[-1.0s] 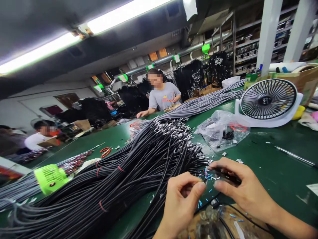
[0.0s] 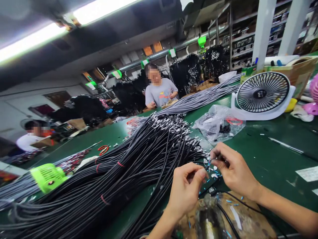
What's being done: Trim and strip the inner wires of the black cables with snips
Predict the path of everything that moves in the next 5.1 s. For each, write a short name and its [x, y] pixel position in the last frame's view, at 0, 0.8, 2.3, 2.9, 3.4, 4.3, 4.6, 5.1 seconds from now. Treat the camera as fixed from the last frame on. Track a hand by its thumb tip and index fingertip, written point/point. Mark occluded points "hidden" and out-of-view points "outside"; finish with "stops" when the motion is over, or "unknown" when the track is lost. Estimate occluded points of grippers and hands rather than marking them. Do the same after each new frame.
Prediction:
dark metal snips: [222, 160] [225, 169] [226, 165] [225, 167] [221, 168] [222, 169] stops
black cable with colored inner wires: [195, 176] [201, 168] [201, 170] [199, 172] [195, 169] [196, 169] [194, 168] [197, 168]
left hand: [205, 168]/[207, 180] [205, 170]/[205, 173] [207, 171]/[209, 177] [195, 172]/[202, 173] [193, 173]/[197, 173] [193, 173]/[198, 173] [195, 172]/[198, 173] [199, 166]/[200, 184]
right hand: [213, 156]/[217, 162] [211, 168]/[209, 170] [210, 164]/[209, 167] [207, 167]/[211, 178] [209, 167]/[200, 162] [207, 167]/[200, 167] [210, 165]/[201, 164] [210, 164]/[202, 164]

